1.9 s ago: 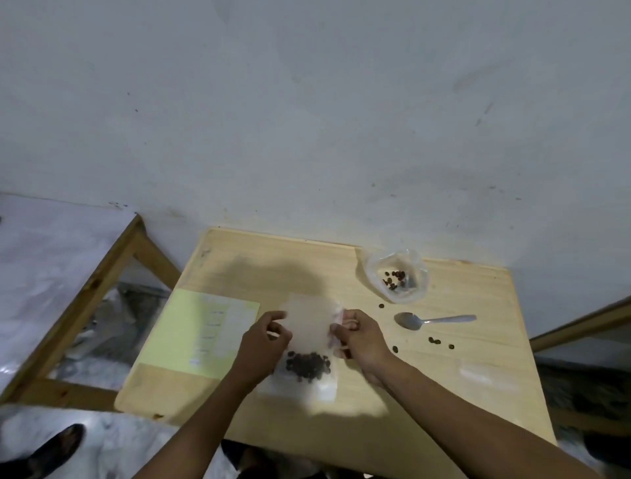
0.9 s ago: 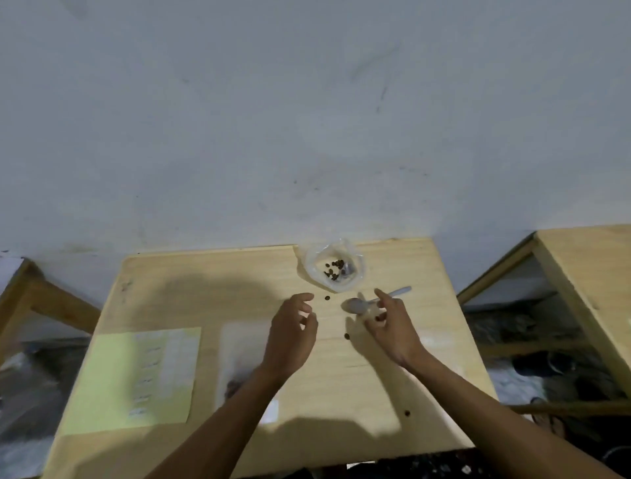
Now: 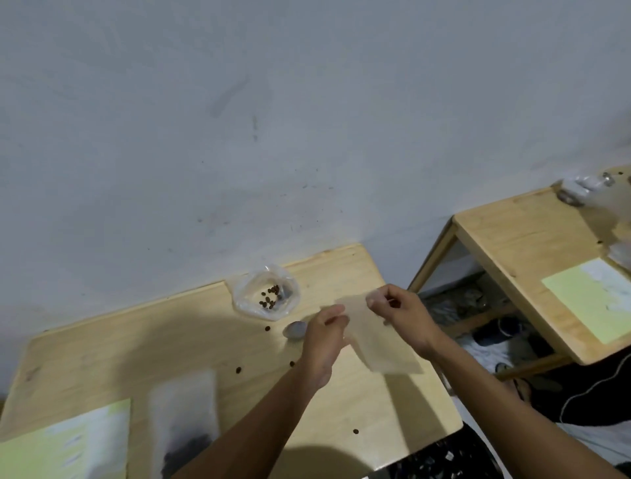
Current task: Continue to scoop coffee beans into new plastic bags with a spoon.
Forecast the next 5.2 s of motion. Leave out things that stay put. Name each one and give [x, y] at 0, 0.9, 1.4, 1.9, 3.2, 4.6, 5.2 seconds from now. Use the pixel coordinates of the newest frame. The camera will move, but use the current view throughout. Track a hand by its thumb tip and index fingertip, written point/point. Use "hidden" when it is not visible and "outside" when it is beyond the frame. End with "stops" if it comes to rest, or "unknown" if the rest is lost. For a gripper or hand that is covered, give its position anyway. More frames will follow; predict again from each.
clear zip bag for coffee beans: [377, 333] [281, 293] [279, 295] [282, 284] [273, 286] [269, 334] [275, 336]
metal spoon: [300, 329] [300, 329] [300, 329] [300, 329] [300, 329] [306, 258] [302, 286]
left hand: [346, 317]/[347, 309] [276, 275]/[276, 273] [278, 288]/[273, 284] [275, 293]/[259, 260] [272, 307]/[256, 282] [260, 348]/[259, 321] [269, 351]/[268, 322]
right hand: [369, 299]/[372, 308] [292, 279]/[284, 285] [295, 285]/[301, 294] [300, 261]/[308, 269] [301, 262]/[305, 273] [303, 284]/[306, 291] [324, 297]/[311, 290]

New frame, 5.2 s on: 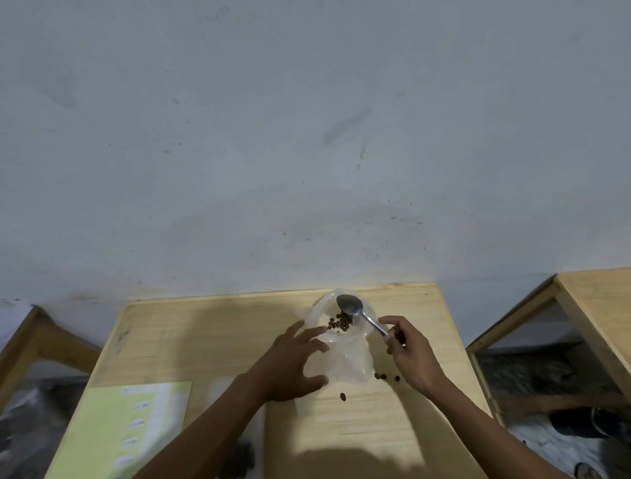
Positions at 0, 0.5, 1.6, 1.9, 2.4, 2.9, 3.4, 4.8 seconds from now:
clear zip bag for coffee beans: [335, 365] [332, 363] [333, 353] [331, 343] [332, 347] [329, 359] [333, 359] [333, 347]
metal spoon: [369, 318] [350, 339] [372, 325] [390, 316] [379, 321] [383, 328] [355, 330] [363, 312]
left hand: [326, 379]/[328, 347] [322, 369]/[328, 340] [332, 362]/[325, 332] [329, 354]/[321, 328] [331, 360]/[322, 334] [330, 372]/[322, 343] [330, 370]/[325, 343] [330, 358]/[324, 329]
right hand: [391, 336]/[378, 325] [372, 349]/[362, 357] [390, 336]/[379, 329] [414, 322]/[405, 318] [420, 331]/[389, 315] [413, 325]/[406, 318] [377, 332]/[371, 332] [379, 318]/[368, 313]

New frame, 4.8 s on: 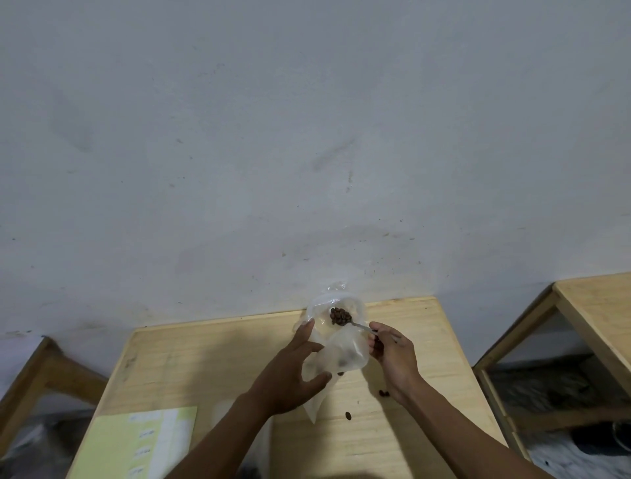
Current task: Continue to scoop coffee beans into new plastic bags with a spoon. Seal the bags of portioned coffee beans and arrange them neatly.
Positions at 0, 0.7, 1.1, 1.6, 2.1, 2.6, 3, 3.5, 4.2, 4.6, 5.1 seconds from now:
clear zip bag for coffee beans: [334, 363] [326, 360] [326, 364] [332, 367] [333, 367] [324, 362] [320, 358] [314, 367] [295, 372] [308, 359] [334, 344]
metal spoon: [362, 327] [385, 331] [376, 332] [351, 319] [344, 340] [349, 336] [381, 323] [356, 320] [389, 371] stops
left hand: [331, 374]/[325, 346] [325, 366]/[320, 343] [326, 372]/[321, 348] [323, 380]/[322, 351] [322, 379]/[322, 351] [317, 375]/[313, 343] [317, 378]/[306, 350] [321, 379]/[307, 354] [300, 395]/[282, 366] [314, 385]/[292, 351] [328, 358]/[317, 328]
right hand: [379, 333]/[368, 328] [413, 326]/[400, 333] [400, 327]/[384, 326] [368, 322]/[358, 320] [361, 343]/[357, 344] [377, 335]/[370, 335] [414, 306]/[402, 317] [378, 308]/[371, 318] [417, 349]/[405, 362] [413, 352]/[416, 352] [349, 328]/[343, 320]

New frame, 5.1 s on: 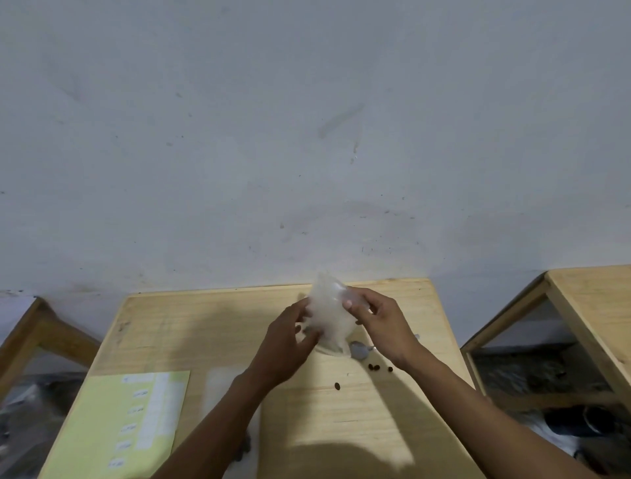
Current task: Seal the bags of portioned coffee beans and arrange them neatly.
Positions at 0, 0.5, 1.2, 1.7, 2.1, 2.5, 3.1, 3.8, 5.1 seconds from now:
clear zip bag for coffee beans: [328, 316] [334, 327] [319, 335] [293, 342] [253, 367] [222, 363] [57, 416] [30, 430] [117, 346]
left hand: [322, 329]/[312, 301] [306, 317]/[305, 308] [308, 309]/[302, 315] [271, 312]/[269, 320] [229, 328]/[233, 337] [194, 348]/[197, 348] [13, 403]/[23, 403] outside [88, 303]/[104, 309]
right hand: [345, 301]/[339, 293] [348, 293]/[350, 296] [320, 311]/[326, 312] [315, 313]/[326, 321] [271, 345]/[269, 343] [233, 340]/[235, 343] [145, 404]/[141, 407] [92, 433]/[94, 442] [95, 306]/[121, 272]

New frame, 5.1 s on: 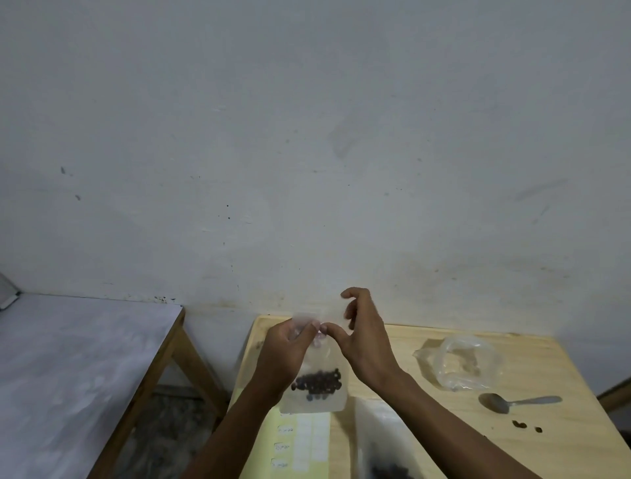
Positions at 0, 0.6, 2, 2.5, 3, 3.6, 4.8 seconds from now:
clear zip bag of coffee beans: [386, 444] [386, 444] [386, 444] [386, 444] [377, 455] [237, 430] [294, 372]
clear zip bag for coffee beans: [317, 362] [313, 369] [313, 350] [314, 351] [314, 351] [314, 351] hidden
left hand: [314, 319]/[322, 326] [309, 331]/[315, 339] [303, 351]/[288, 339] [355, 418]/[353, 410] [348, 420]/[351, 406] [213, 411]/[217, 402] [278, 346]/[284, 341]
right hand: [320, 323]/[342, 296] [324, 338]/[328, 334] [335, 366]/[339, 346] [413, 415]/[416, 400] [398, 410]/[402, 417] [298, 403]/[294, 401] [297, 338]/[304, 329]

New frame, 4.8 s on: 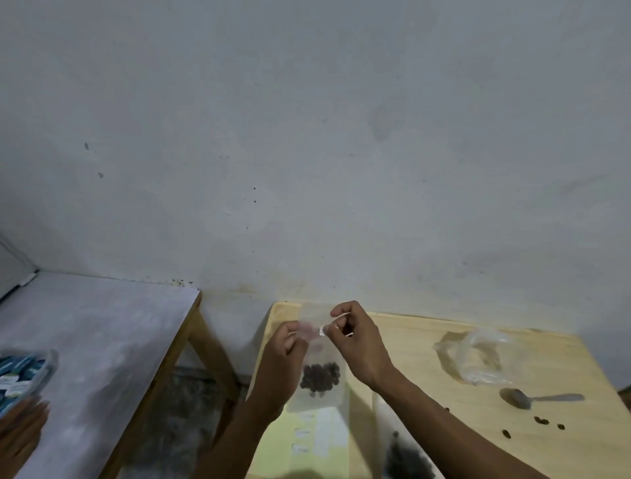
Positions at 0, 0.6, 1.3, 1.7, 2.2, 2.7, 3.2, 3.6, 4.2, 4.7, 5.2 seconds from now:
clear zip bag of coffee beans: [320, 360] [334, 357] [330, 340] [336, 324] [333, 330] stops
clear zip bag of coffee beans: [402, 444] [402, 444] [402, 444] [402, 444] [402, 444] [410, 449] [332, 433] [249, 432] [276, 403] [331, 376] [342, 362]
small white label sticker: [322, 332] [328, 332] [327, 328] [335, 318] [335, 319] [335, 319] [335, 319] [335, 319] [335, 319] hidden hidden
small white label sticker: hidden hidden [307, 416] [307, 416] [307, 416] [307, 416] [310, 400] [312, 386] [316, 363] [330, 347] [342, 339]
left hand: [305, 334]/[312, 329] [322, 325]/[323, 330] [317, 323]/[311, 322] [319, 341]/[324, 338] [327, 361]/[334, 355] [381, 425]/[383, 417] [313, 405]/[309, 394] [230, 413]/[227, 400] [260, 379]/[264, 374] [311, 350]/[318, 341] [341, 336]/[338, 333]
right hand: [325, 327]/[332, 318] [330, 325]/[345, 319] [350, 374]/[347, 362] [343, 356]/[345, 344] [395, 373]/[396, 356] [426, 412]/[435, 409] [355, 379]/[351, 397] [310, 412]/[305, 406] [324, 361]/[318, 365] [339, 342]/[340, 340] [348, 334]/[361, 320]

